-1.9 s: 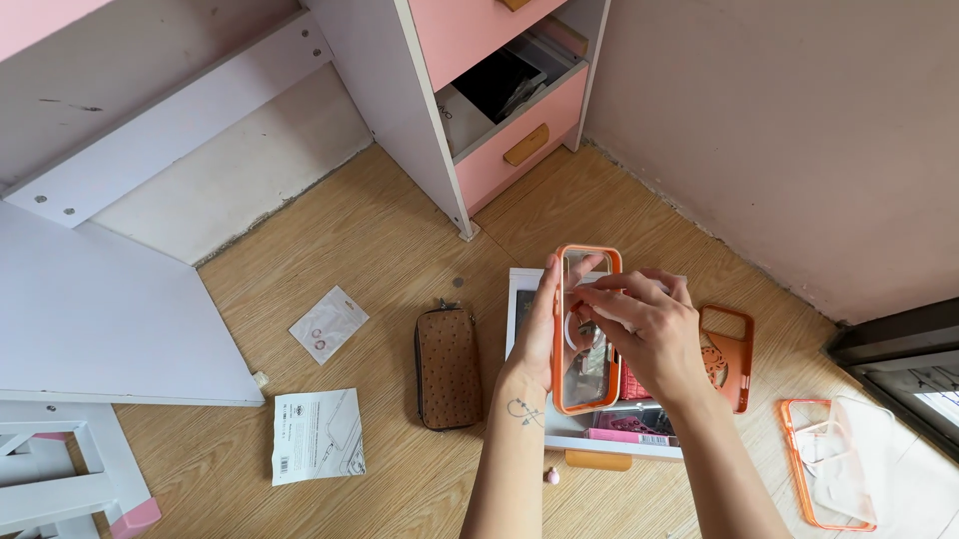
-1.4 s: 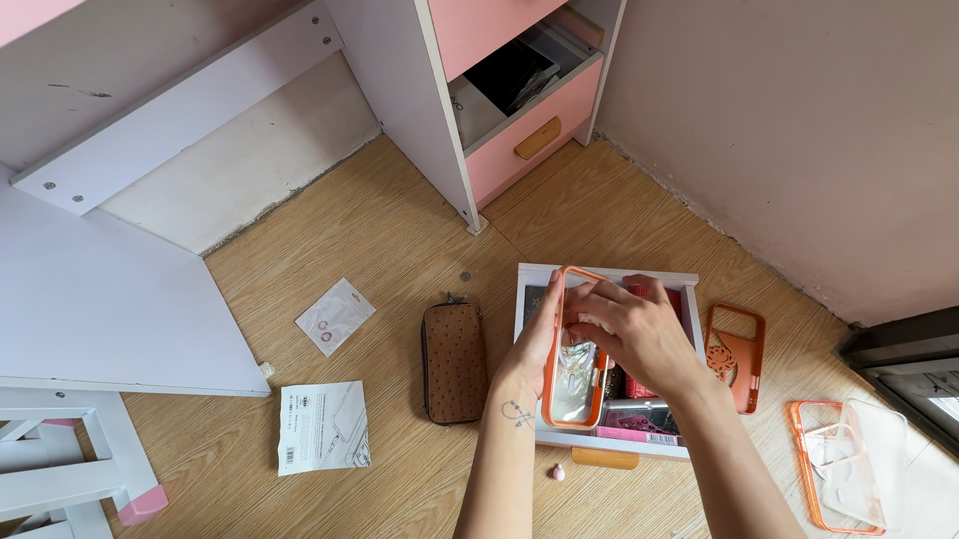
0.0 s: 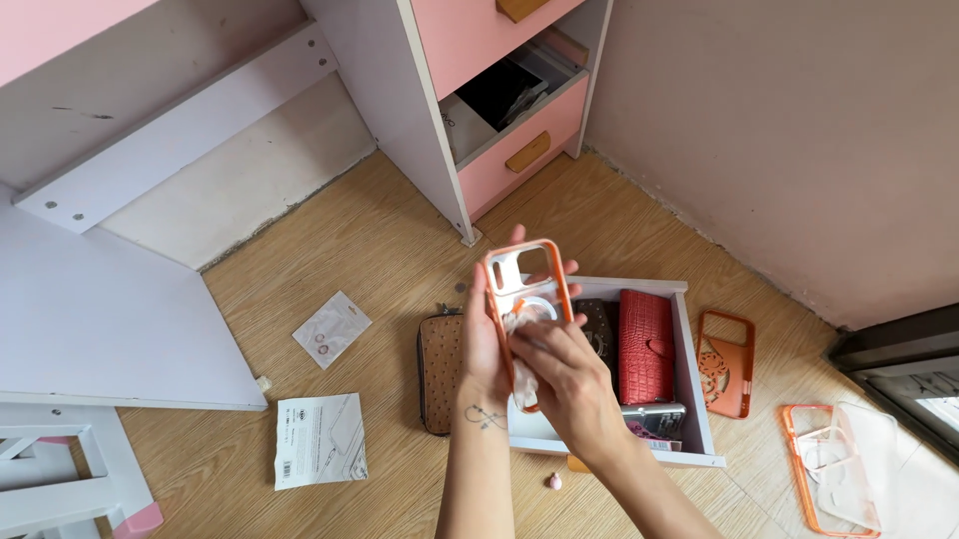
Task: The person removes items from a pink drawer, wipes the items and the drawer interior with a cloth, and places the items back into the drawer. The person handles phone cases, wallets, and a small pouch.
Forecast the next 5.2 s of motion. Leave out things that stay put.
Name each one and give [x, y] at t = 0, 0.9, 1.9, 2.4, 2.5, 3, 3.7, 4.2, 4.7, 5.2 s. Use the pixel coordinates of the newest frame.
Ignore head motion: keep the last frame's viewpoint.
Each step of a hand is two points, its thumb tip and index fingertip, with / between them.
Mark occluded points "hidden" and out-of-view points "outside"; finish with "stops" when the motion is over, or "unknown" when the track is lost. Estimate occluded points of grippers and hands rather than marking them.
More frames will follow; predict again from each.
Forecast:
clear phone case with orange rim and ring: [533, 319] [547, 321] [519, 288] [513, 281] [515, 280] [518, 277] [536, 284] [560, 284] [559, 275] [568, 255]
crumpled white wipe: [526, 367] [532, 321] [546, 341] [549, 349] [546, 371] [567, 352] [595, 326] [600, 323] [608, 327] [620, 314]
left hand: [469, 263]/[521, 229] [494, 260]/[545, 219] [450, 245]/[486, 196] [459, 249]/[490, 192] [474, 246]/[498, 191] [454, 244]/[487, 191] [457, 233]/[533, 210] [521, 310]/[581, 223] [496, 277]/[570, 238] [527, 242]/[527, 235]
right hand: [532, 370]/[512, 337] [548, 303]/[534, 271] [551, 345]/[538, 318] [546, 355]/[541, 337] [543, 360]/[539, 345] [546, 337]/[536, 314] [589, 316]/[573, 309] [604, 314]/[583, 301] [609, 330]/[592, 306] [613, 309]/[602, 286]

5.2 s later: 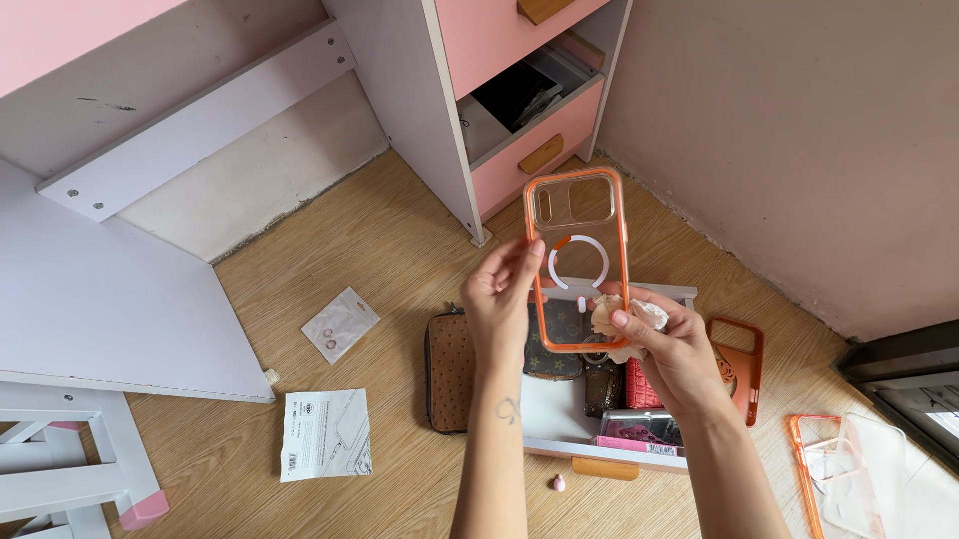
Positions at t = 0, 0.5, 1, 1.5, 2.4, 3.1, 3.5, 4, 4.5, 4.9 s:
clear phone case with orange rim and ring: [577, 260] [544, 264] [560, 269] [591, 277] [546, 247] [588, 221] [606, 126] outside hidden hidden
crumpled white wipe: [626, 320] [617, 330] [660, 304] [618, 311] [585, 337] [633, 302] [654, 218] [723, 273] [652, 397] [690, 350]
silver pocket scale: [638, 427] [638, 427] [638, 427] [638, 427] [638, 427] [638, 427] [638, 427] [638, 427] [646, 423] [654, 356]
left hand: [538, 246]/[537, 239] [496, 246]/[566, 224] [500, 251]/[587, 227] [534, 256]/[603, 238] [519, 254]/[547, 224] [557, 265]/[523, 227] [563, 197]/[576, 181] outside [636, 357]/[634, 355] [620, 362]/[616, 350]
right hand: [620, 315]/[609, 292] [594, 327]/[589, 293] [647, 293]/[652, 273] [602, 303]/[614, 267] [575, 337]/[570, 309] [630, 280]/[622, 259] [655, 180]/[639, 180] [721, 247]/[710, 237] [667, 434]/[652, 394] [666, 374]/[680, 357]

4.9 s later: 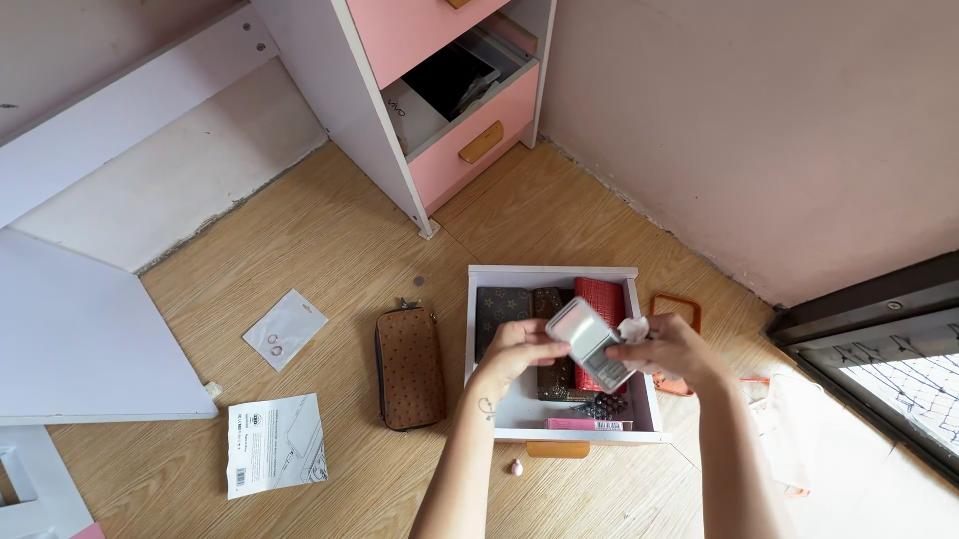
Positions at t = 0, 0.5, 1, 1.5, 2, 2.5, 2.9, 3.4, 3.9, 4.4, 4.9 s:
crumpled white wipe: [634, 329] [719, 357] [720, 347] [639, 332] [612, 301] [639, 295] [613, 273] [564, 294] [564, 312] [576, 356] [577, 335]
silver pocket scale: [590, 343] [686, 337] [686, 354] stops
pink and white pill packet: [589, 424] [589, 424] [594, 417] [570, 351] [548, 291] [559, 292] [560, 281] [525, 292] [291, 363] [278, 418] [278, 418]
left hand: [568, 347]/[565, 335] [600, 406]/[584, 392] [594, 427]/[600, 411] [548, 348]/[552, 307] [565, 319]/[526, 273] [561, 319]/[539, 265] [561, 310]/[537, 258] [525, 320]/[502, 268] [332, 362]/[246, 359] [499, 364]/[512, 322] [480, 278]/[482, 272]
right hand: [612, 354]/[626, 336] [689, 349]/[706, 355] [689, 342]/[727, 335] [615, 322]/[618, 322] [597, 268]/[594, 276] [613, 272]/[613, 261] [581, 266]/[605, 245] [536, 286]/[543, 280] [540, 300]/[540, 288] [556, 351]/[566, 350] [559, 309]/[563, 297]

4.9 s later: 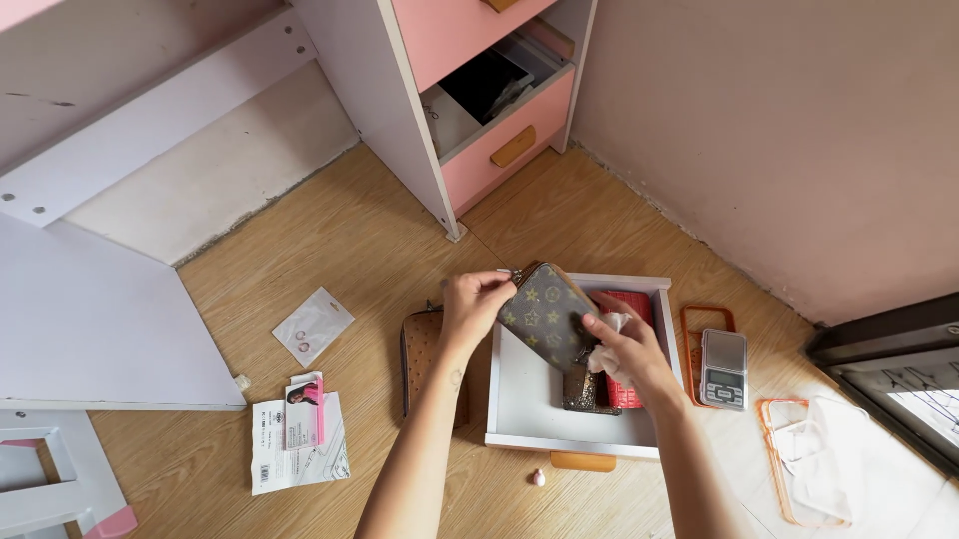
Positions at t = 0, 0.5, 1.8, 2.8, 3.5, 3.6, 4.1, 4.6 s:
crumpled white wipe: [608, 344] [563, 329] [499, 308] [664, 327] [709, 300] [667, 282] [492, 332] [575, 325]
dark monogram zip wallet: [548, 316] [476, 312] [432, 347] [351, 380] stops
brown wallet with ring buckle: [586, 386] [586, 386] [586, 386] [586, 386] [586, 335] [568, 323] [373, 380] [372, 404]
red crocodile-pattern wallet: [631, 344] [631, 344] [631, 344] [635, 350] [674, 300] [640, 285] [392, 359] [392, 359]
small grey patterned wallet: hidden hidden hidden hidden [620, 326] [620, 326] [620, 326] [555, 324]
left hand: [511, 282]/[513, 276] [479, 284]/[474, 278] [454, 399]/[455, 290] [507, 338]/[499, 315] [585, 344]/[562, 331] [564, 333]/[545, 319] [382, 378]/[377, 371] [413, 308]/[383, 294]
right hand: [592, 317]/[595, 305] [563, 282]/[563, 282] [491, 288]/[487, 290] [635, 331]/[663, 327] [683, 312]/[690, 316] [655, 303]/[660, 302] [480, 340]/[499, 318] [542, 339]/[580, 308]

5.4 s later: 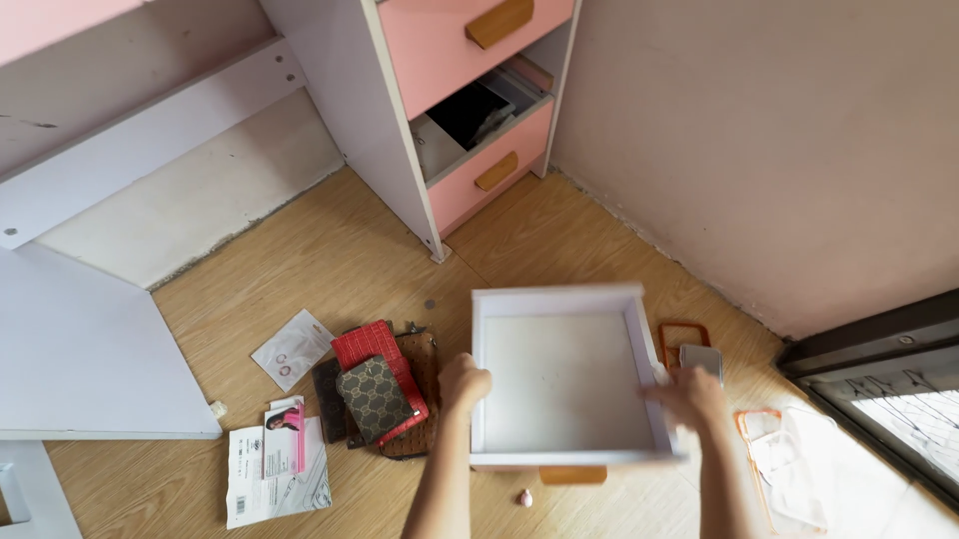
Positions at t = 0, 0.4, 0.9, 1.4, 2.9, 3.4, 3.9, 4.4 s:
crumpled white wipe: [659, 380] hidden hidden hidden [688, 231] [618, 263] [646, 284] hidden
white drawer with pink front: [565, 380] [556, 293] [597, 226] [603, 294] [561, 297] [567, 290] [585, 282] [597, 283]
left hand: [477, 379]/[474, 370] [516, 358]/[508, 354] [587, 298]/[604, 318] [449, 348]/[491, 345] [571, 290]/[519, 213] [570, 275]/[513, 210] [584, 287]/[544, 210] [593, 302]/[557, 213]
right hand: [640, 392]/[666, 396] [630, 335]/[648, 326] [589, 299]/[676, 158] [593, 353]/[601, 256] [676, 263]/[695, 219] [600, 273]/[618, 273] [615, 267]/[634, 267] [513, 306]/[516, 300]

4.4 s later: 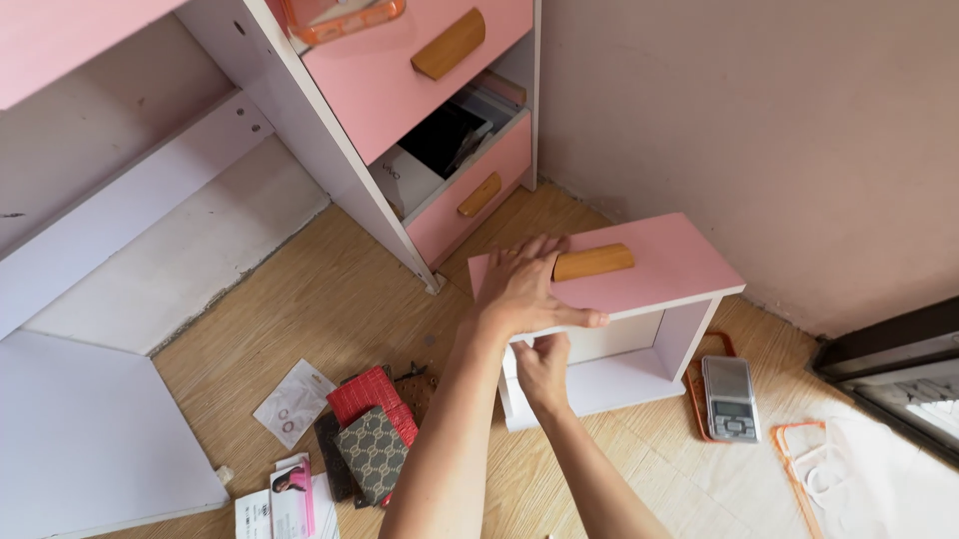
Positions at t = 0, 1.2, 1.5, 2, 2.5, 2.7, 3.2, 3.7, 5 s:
white drawer with pink front: [596, 317] [612, 319] [602, 321] [595, 306] [596, 314] [595, 313] [595, 308] [589, 304] [618, 327]
left hand: [597, 334]/[554, 238] [621, 361]/[587, 242] [608, 364]/[581, 249] [610, 361]/[577, 240] [602, 357]/[571, 241] [608, 350]/[571, 240] [603, 344]/[572, 242] [608, 330]/[558, 234] [604, 274]/[567, 235]
right hand: [516, 338]/[518, 332] [579, 367]/[583, 358] [598, 369]/[595, 358] [531, 407]/[517, 399] [600, 370]/[599, 362] [577, 362]/[583, 350] [575, 327]/[565, 317] [615, 315]/[619, 299] [556, 412]/[552, 396]

